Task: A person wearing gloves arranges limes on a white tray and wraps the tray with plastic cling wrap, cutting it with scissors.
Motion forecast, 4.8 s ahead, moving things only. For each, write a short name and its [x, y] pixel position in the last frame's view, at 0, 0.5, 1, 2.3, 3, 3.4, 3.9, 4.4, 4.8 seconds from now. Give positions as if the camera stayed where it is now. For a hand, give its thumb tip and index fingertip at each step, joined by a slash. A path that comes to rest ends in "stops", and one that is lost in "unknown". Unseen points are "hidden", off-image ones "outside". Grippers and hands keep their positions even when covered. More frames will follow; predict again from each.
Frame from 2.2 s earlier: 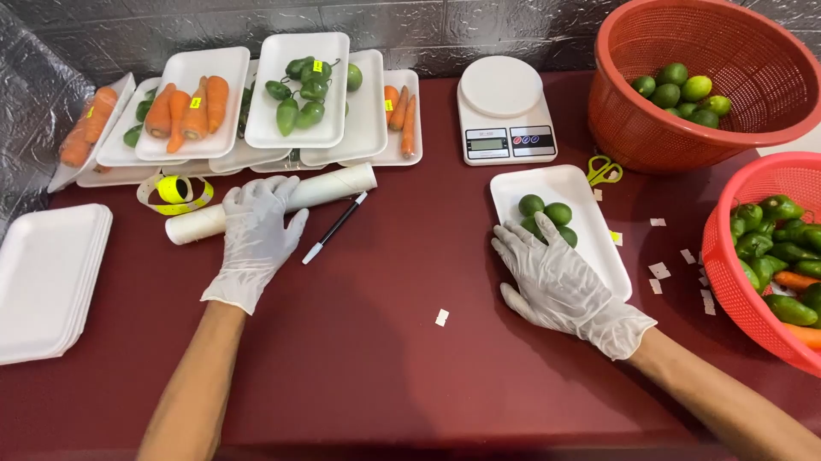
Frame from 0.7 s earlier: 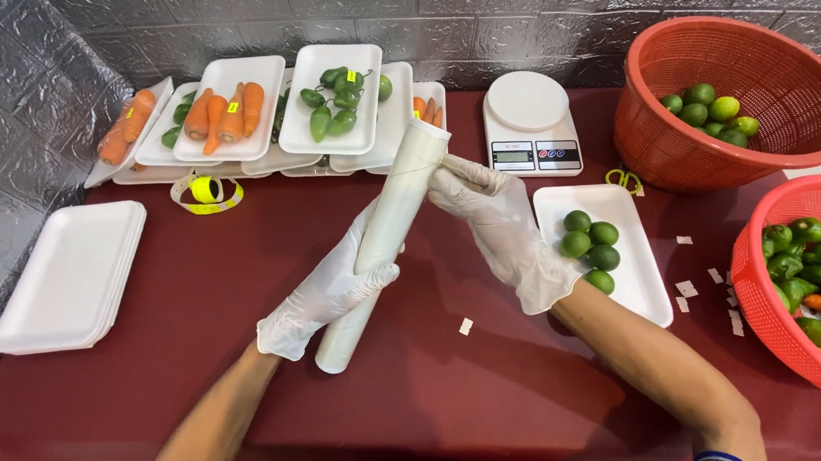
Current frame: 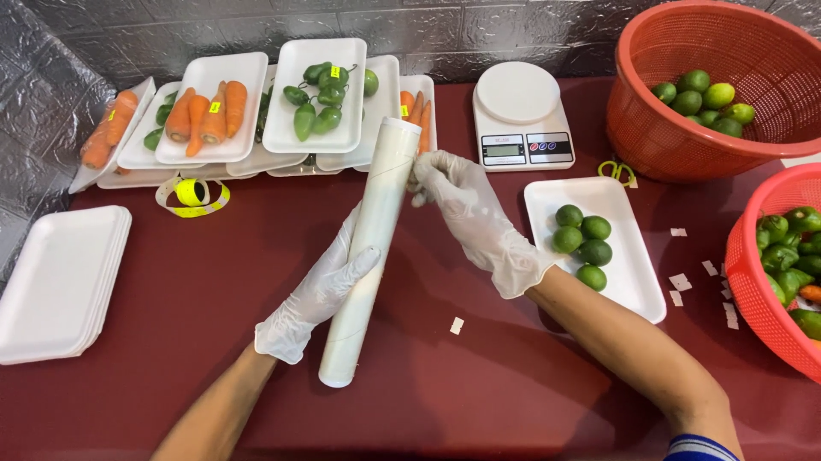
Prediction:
roll of plastic cling wrap: [369, 250] [369, 252] [375, 256] [392, 270] [401, 246] [402, 247] [387, 243] [380, 234] [379, 233]
left hand: [380, 244]/[372, 188] [367, 242]/[377, 200] [376, 244]/[376, 193] [389, 284]/[393, 289] [400, 271]/[393, 207] [401, 272]/[398, 206] [364, 262]/[392, 222] [363, 255]/[381, 210] [366, 253]/[378, 204]
right hand: [413, 164]/[408, 179] [410, 161]/[410, 165] [420, 158]/[418, 171] [416, 146]/[388, 175] [419, 154]/[414, 148] [437, 138]/[431, 149] [453, 126]/[448, 144] [411, 171]/[407, 176] [419, 168]/[418, 180]

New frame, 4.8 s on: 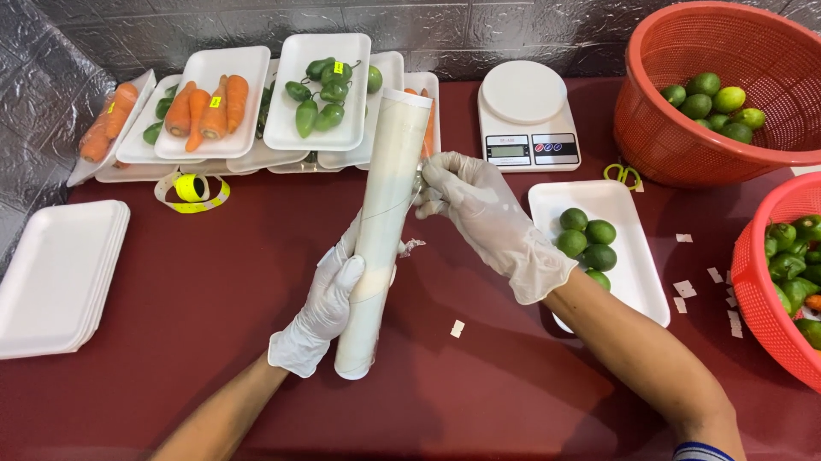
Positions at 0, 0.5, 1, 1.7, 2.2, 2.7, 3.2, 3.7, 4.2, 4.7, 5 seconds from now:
roll of plastic cling wrap: [380, 233] [373, 224] [373, 227] [370, 236] [374, 236] [354, 221] [371, 224] [368, 225] [356, 220] [334, 205] [333, 207]
left hand: [366, 253]/[379, 204] [358, 238]/[363, 185] [359, 244]/[364, 197] [351, 247]/[379, 213] [355, 250]/[381, 212] [334, 241]/[355, 199] [354, 246]/[360, 191] [350, 250]/[356, 202] [337, 240]/[349, 193] [326, 236]/[320, 180] [315, 234]/[316, 185]
right hand: [421, 168]/[420, 180] [393, 188]/[392, 192] [408, 184]/[403, 195] [375, 229]/[371, 209] [372, 227]/[368, 207] [386, 198]/[379, 193] [394, 205]/[393, 206] [400, 203]/[392, 210] [354, 245]/[348, 213] [356, 264]/[363, 238] [353, 252]/[357, 238]

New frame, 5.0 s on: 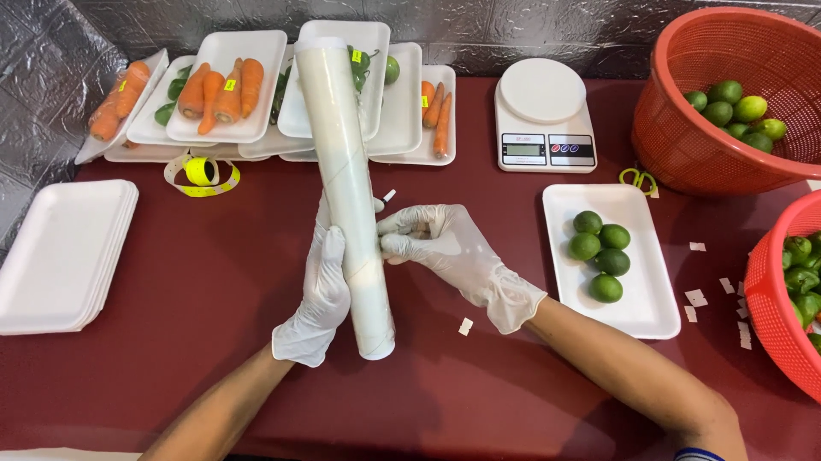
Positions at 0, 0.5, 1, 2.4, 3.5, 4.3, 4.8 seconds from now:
roll of plastic cling wrap: [350, 199] [331, 190] [348, 203] [353, 213] [396, 248] [352, 216] [335, 205]
left hand: [331, 224]/[333, 175] [328, 227]/[302, 172] [335, 231]/[325, 173] [347, 241]/[363, 210] [394, 257]/[419, 245] [348, 222]/[363, 207] [337, 210]/[346, 192]
right hand: [369, 245]/[372, 231] [368, 253]/[373, 243] [391, 248]/[390, 258] [423, 164]/[401, 176] [448, 156]/[432, 162] [384, 222]/[380, 217] [381, 240]/[383, 230]

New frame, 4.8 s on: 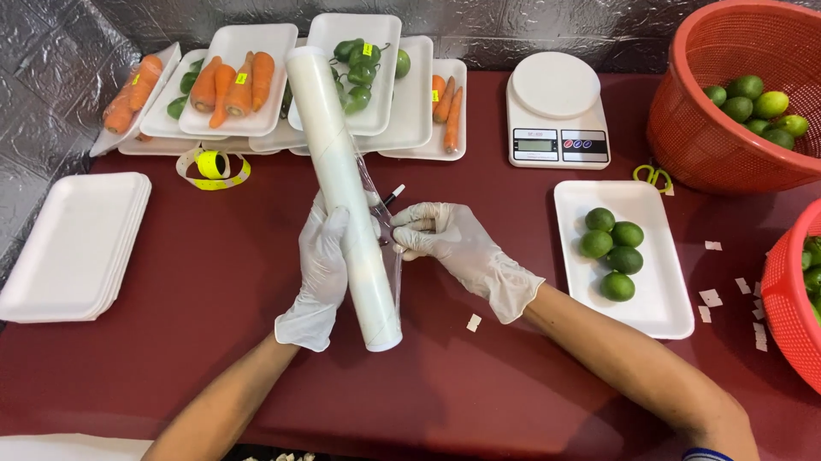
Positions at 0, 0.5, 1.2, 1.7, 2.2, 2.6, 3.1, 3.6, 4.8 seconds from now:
roll of plastic cling wrap: [345, 200] [316, 187] [312, 192] [379, 222] [379, 223] [400, 238] [402, 248] [412, 252] [371, 210]
left hand: [347, 204]/[356, 186] [322, 191]/[316, 164] [310, 186]/[319, 177] [373, 230]/[393, 218] [370, 230]/[393, 217] [392, 244]/[418, 237] [391, 255]/[413, 247] [421, 278]/[421, 250] [369, 218]/[372, 206]
right hand: [390, 235]/[392, 225] [381, 286]/[381, 271] [400, 273]/[399, 261] [414, 176]/[386, 187] [423, 189]/[416, 190] [440, 155]/[429, 163] [461, 137]/[440, 159] [475, 142]/[471, 157] [415, 191]/[414, 205]

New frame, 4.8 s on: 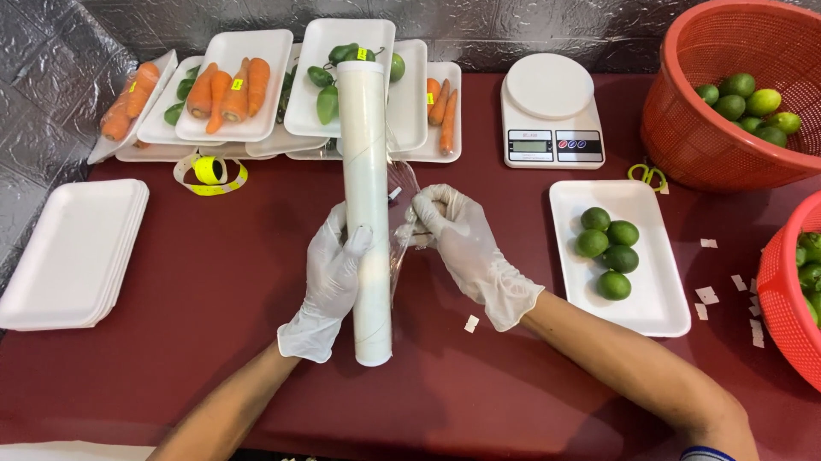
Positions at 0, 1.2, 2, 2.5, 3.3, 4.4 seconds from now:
roll of plastic cling wrap: [367, 214] [322, 194] [297, 182] [325, 193] [381, 228] [374, 231]
left hand: [365, 222]/[369, 210] [326, 186]/[341, 186] [304, 175]/[304, 160] [333, 191]/[342, 182] [384, 234]/[388, 210] [390, 229]/[388, 218]
right hand: [411, 194]/[410, 208] [368, 277]/[364, 252] [364, 283]/[355, 252] [385, 239]/[377, 242] [454, 157]/[445, 175] [465, 153]/[456, 166]

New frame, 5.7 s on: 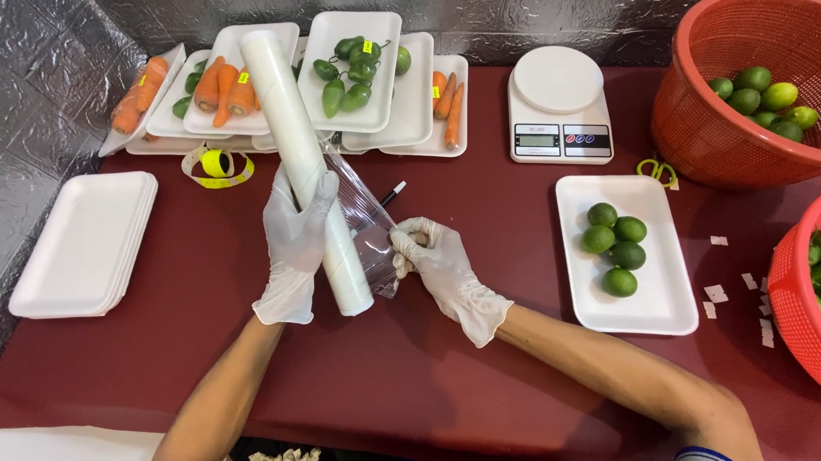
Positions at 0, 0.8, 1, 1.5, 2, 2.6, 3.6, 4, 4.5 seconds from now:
roll of plastic cling wrap: [309, 175] [334, 211] [347, 228] [356, 226] [367, 225] [369, 210] [324, 206] [320, 239] [359, 278]
left hand: [337, 173]/[311, 160] [313, 195]/[365, 215] [328, 211]/[375, 230] [342, 214]/[377, 219] [371, 238]/[384, 212] [392, 233]/[377, 191] [317, 228]/[352, 171] [313, 249]/[360, 200] [380, 242]/[389, 246]
right hand: [392, 232]/[390, 240] [425, 183]/[381, 208] [429, 175]/[381, 196] [455, 169]/[448, 182] [477, 150]/[469, 161] [500, 130]/[491, 141] [555, 81]/[551, 97] [592, 99]/[588, 117] [553, 158]/[549, 169]

